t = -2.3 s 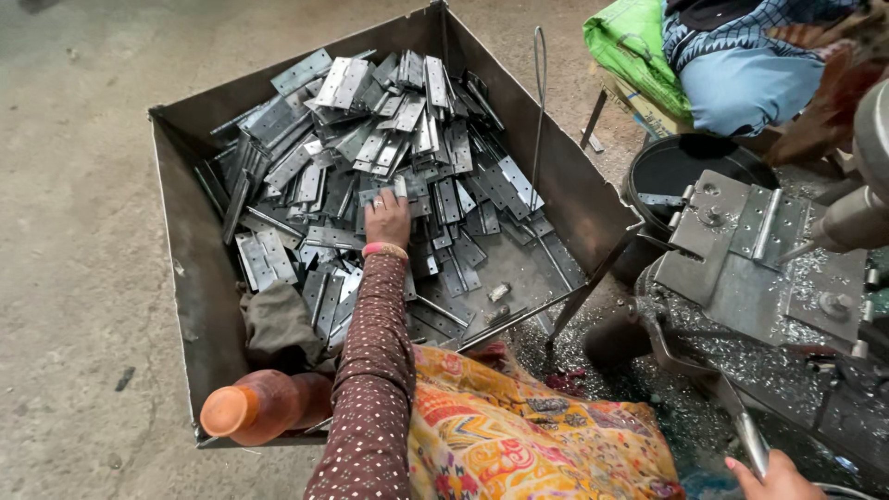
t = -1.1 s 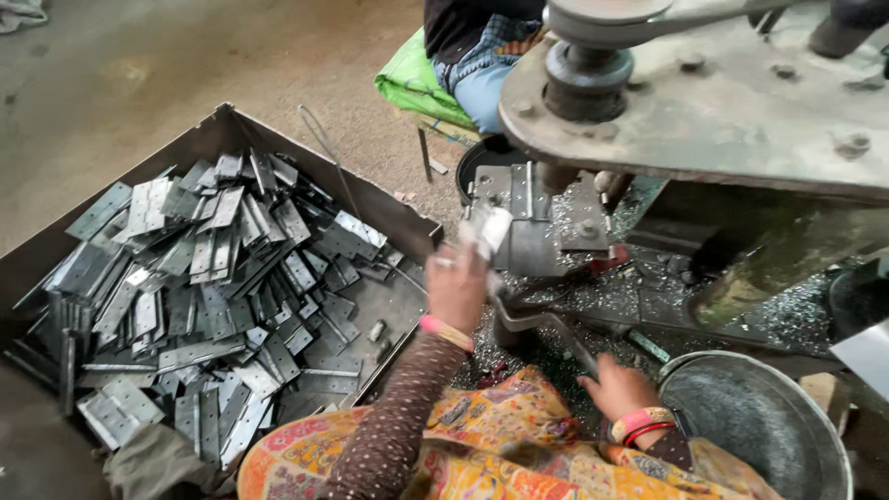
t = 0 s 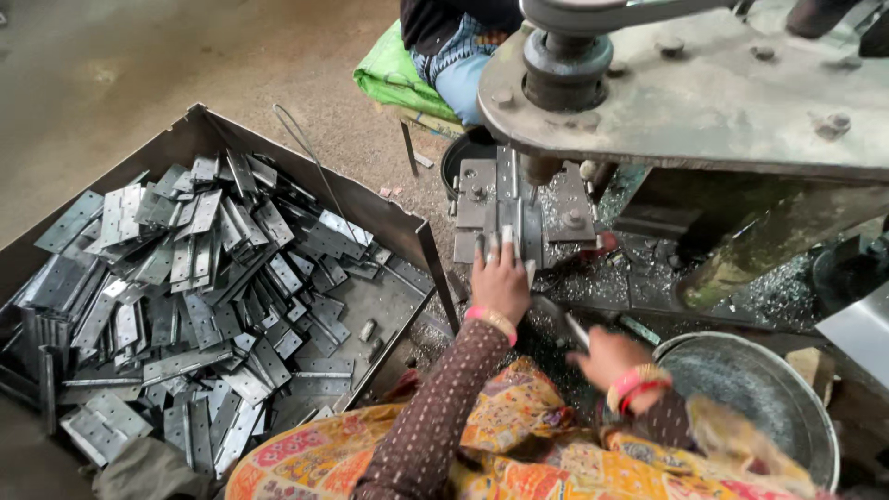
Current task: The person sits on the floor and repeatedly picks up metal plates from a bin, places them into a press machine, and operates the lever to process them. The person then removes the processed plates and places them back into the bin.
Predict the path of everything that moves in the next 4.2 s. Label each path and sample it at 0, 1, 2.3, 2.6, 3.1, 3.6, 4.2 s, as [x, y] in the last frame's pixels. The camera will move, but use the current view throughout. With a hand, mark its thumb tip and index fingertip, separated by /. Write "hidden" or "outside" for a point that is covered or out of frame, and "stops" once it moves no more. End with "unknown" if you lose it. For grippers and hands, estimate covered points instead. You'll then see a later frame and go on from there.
bent metal press lever: [564, 319] [552, 328] [555, 304] [554, 307] [548, 318] stops
steel hinge plate: [518, 226] [514, 199] [524, 219] [494, 222] [518, 214] [513, 204] [515, 187]
left hand: [534, 290]/[512, 266] [521, 241]/[514, 244] [522, 235]/[515, 222] [494, 252]/[476, 228] [528, 242]/[510, 235] [514, 249]/[508, 242] [518, 230]/[514, 229]
right hand: [572, 359]/[596, 348] [568, 374]/[592, 370] [566, 327]/[602, 292] [567, 343]/[592, 304] [568, 366]/[586, 337] [570, 357]/[592, 346] [567, 364]/[588, 358]

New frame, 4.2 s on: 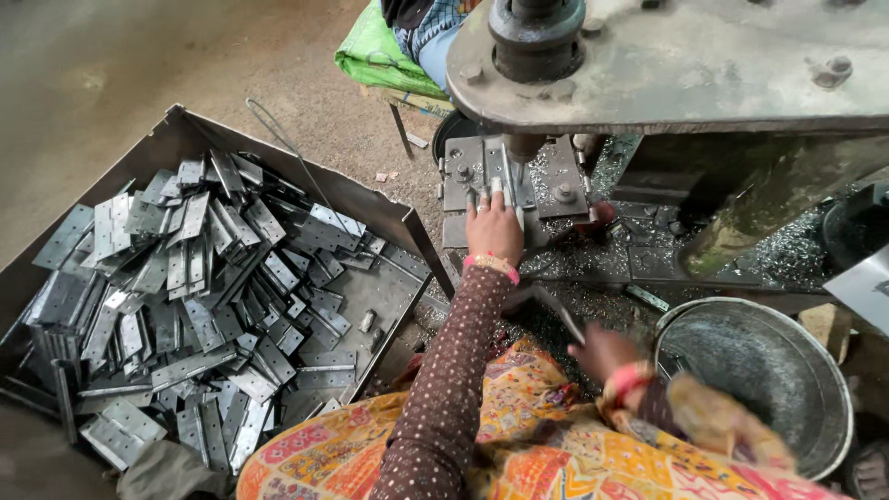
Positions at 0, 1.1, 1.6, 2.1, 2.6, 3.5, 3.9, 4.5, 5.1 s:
bent metal press lever: [553, 306] [556, 289] [566, 285] [551, 297] [557, 307] [572, 305] [562, 310] stops
steel hinge plate: hidden hidden [283, 335] [365, 229] [495, 220] [519, 215] [515, 193] [515, 177] [513, 170]
left hand: [510, 217]/[507, 217] [337, 288]/[342, 287] [302, 331]/[286, 330] [348, 272]/[352, 254] [505, 252]/[479, 215] [538, 241]/[514, 220] [521, 238]/[513, 229] [520, 235]/[519, 224] [516, 212]/[508, 204]
right hand: [569, 350]/[590, 343] [591, 339]/[619, 330] [598, 337]/[628, 331] [578, 346]/[603, 338] [576, 358]/[601, 344] [583, 348]/[607, 333] [582, 357]/[605, 354] [578, 359]/[604, 350] [577, 356]/[603, 343]

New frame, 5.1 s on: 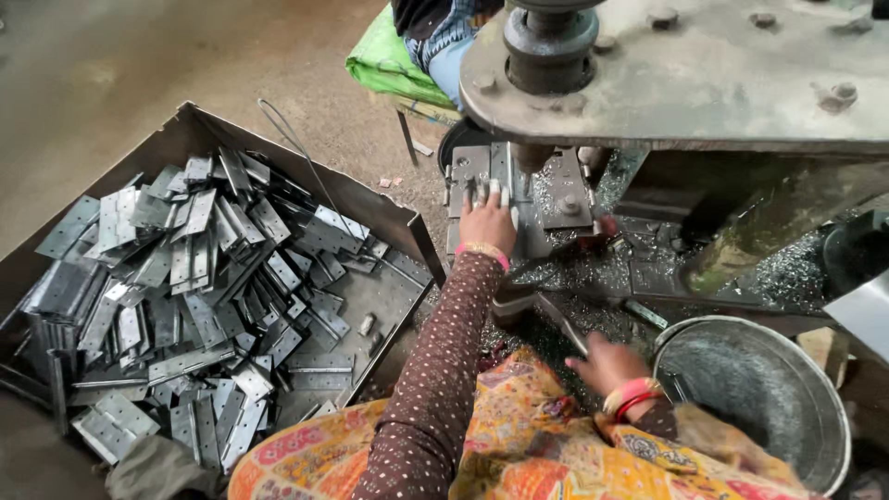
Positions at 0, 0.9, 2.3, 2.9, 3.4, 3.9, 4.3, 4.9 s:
bent metal press lever: [549, 310] [549, 302] [553, 316] [558, 314] [573, 330] [567, 296] [560, 298] [550, 307]
steel hinge plate: [508, 171] [497, 224] [511, 201] [512, 186] [512, 163] stops
steel hinge plate: hidden hidden hidden hidden hidden [270, 315] [301, 284] [488, 225]
left hand: [510, 214]/[503, 205] [501, 242]/[485, 216] [516, 240]/[508, 234] [515, 246]/[513, 243] [502, 243]/[498, 219] [287, 313]/[281, 307] [300, 293]/[283, 283] [505, 254]/[474, 226]
right hand: [567, 360]/[594, 347] [558, 325]/[590, 289] [570, 368]/[597, 352] [573, 362]/[598, 348] [582, 380]/[589, 368] [595, 353]/[626, 349] [589, 356]/[616, 351] [576, 362]/[600, 352]

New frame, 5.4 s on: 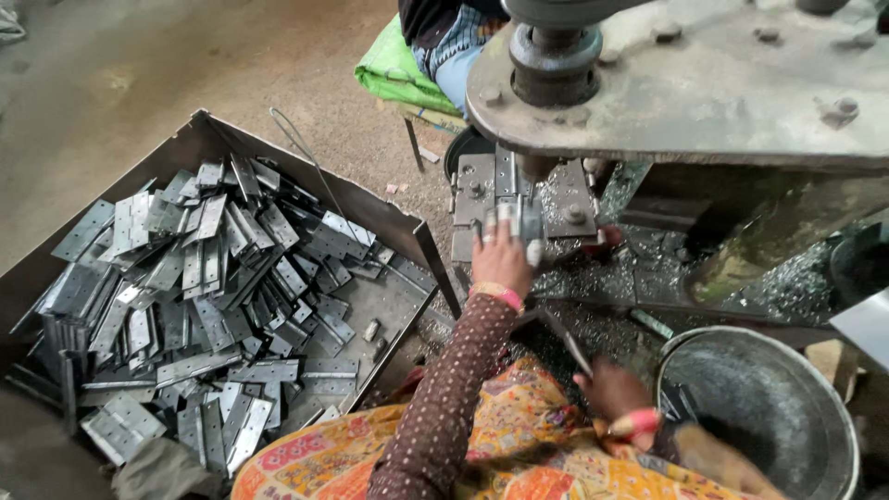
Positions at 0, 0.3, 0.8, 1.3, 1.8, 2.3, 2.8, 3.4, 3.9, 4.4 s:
bent metal press lever: [554, 326] [557, 322] [556, 324] [555, 320] [553, 316] [553, 306] [555, 304] [553, 325] [563, 315] [560, 311]
steel hinge plate: [520, 222] [519, 227] [517, 209] [516, 187] [517, 178] [530, 254] [495, 230] [517, 219] [516, 204] [516, 196]
left hand: [530, 257]/[510, 236] [526, 264]/[513, 254] [522, 256]/[511, 251] [518, 249]/[514, 246] [511, 216]/[510, 217] [522, 284]/[522, 257] [509, 244]/[506, 223] [527, 250]/[511, 243] [520, 245]/[513, 241] [518, 241]/[514, 236]
right hand: [576, 374]/[601, 371] [574, 373]/[598, 363] [575, 370]/[599, 364] [575, 375]/[600, 373] [576, 374]/[599, 375] [571, 315]/[608, 288] [567, 323]/[602, 293] [573, 374]/[593, 365] [578, 359]/[600, 352] [573, 355]/[598, 346]

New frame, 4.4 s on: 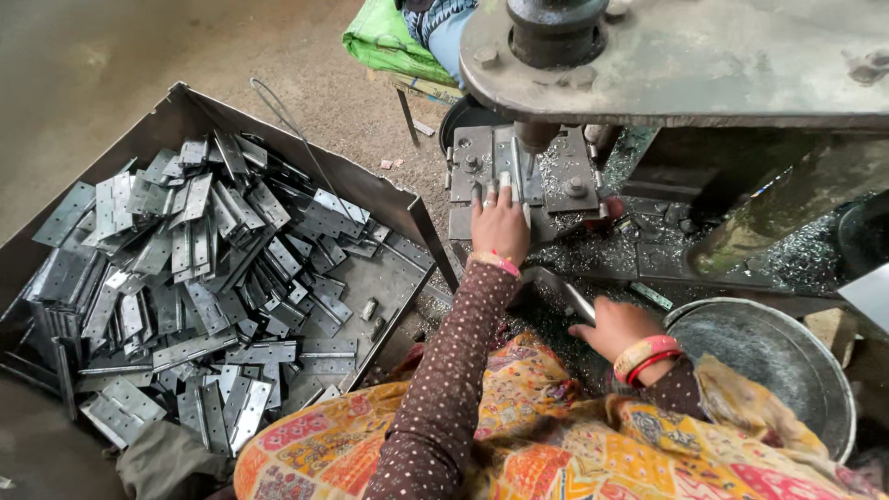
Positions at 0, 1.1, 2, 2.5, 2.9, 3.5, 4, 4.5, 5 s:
bent metal press lever: [563, 287] [568, 279] [582, 284] [566, 286] [562, 293] [576, 303] [582, 298] [584, 295] [572, 304]
steel hinge plate: [515, 169] [525, 148] [525, 148] [525, 148] [525, 148] [530, 150] [530, 140] hidden hidden
steel hinge plate: hidden hidden [252, 293] [313, 304] [478, 226] [536, 206] [535, 193] [531, 188] [528, 190]
left hand: [518, 217]/[514, 212] [419, 244]/[413, 240] [267, 287]/[249, 282] [305, 317]/[290, 305] [446, 244]/[442, 214] [551, 237]/[532, 230] [538, 232]/[527, 219] [538, 229]/[530, 229] [531, 233]/[521, 232]
right hand: [577, 332]/[602, 322] [597, 338]/[626, 337] [609, 343]/[634, 341] [600, 344]/[625, 339] [595, 352]/[620, 345] [600, 355]/[620, 347] [601, 343]/[627, 334] [595, 337]/[623, 328] [592, 352]/[616, 344]

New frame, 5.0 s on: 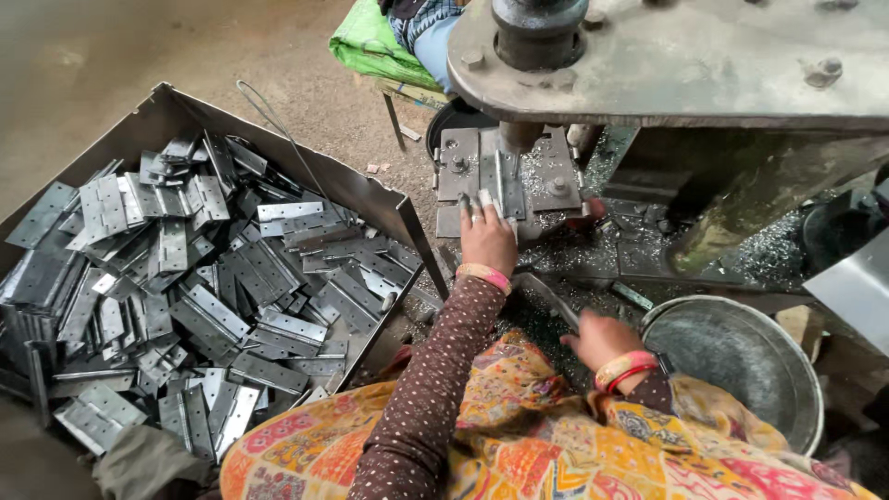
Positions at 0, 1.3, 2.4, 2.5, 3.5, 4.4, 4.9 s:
steel hinge plate: [500, 183] [503, 161] [496, 184] [481, 196] [505, 201] [499, 184] [499, 162]
left hand: [504, 225]/[495, 225] [503, 198]/[498, 196] [510, 198]/[496, 186] [498, 220]/[488, 204] [507, 246]/[501, 234] [510, 220]/[499, 208] [509, 219]/[501, 224]
right hand: [566, 341]/[588, 333] [570, 341]/[596, 335] [559, 301]/[584, 287] [559, 303]/[582, 293] [563, 327]/[586, 318] [562, 350]/[585, 340] [561, 341]/[584, 337]

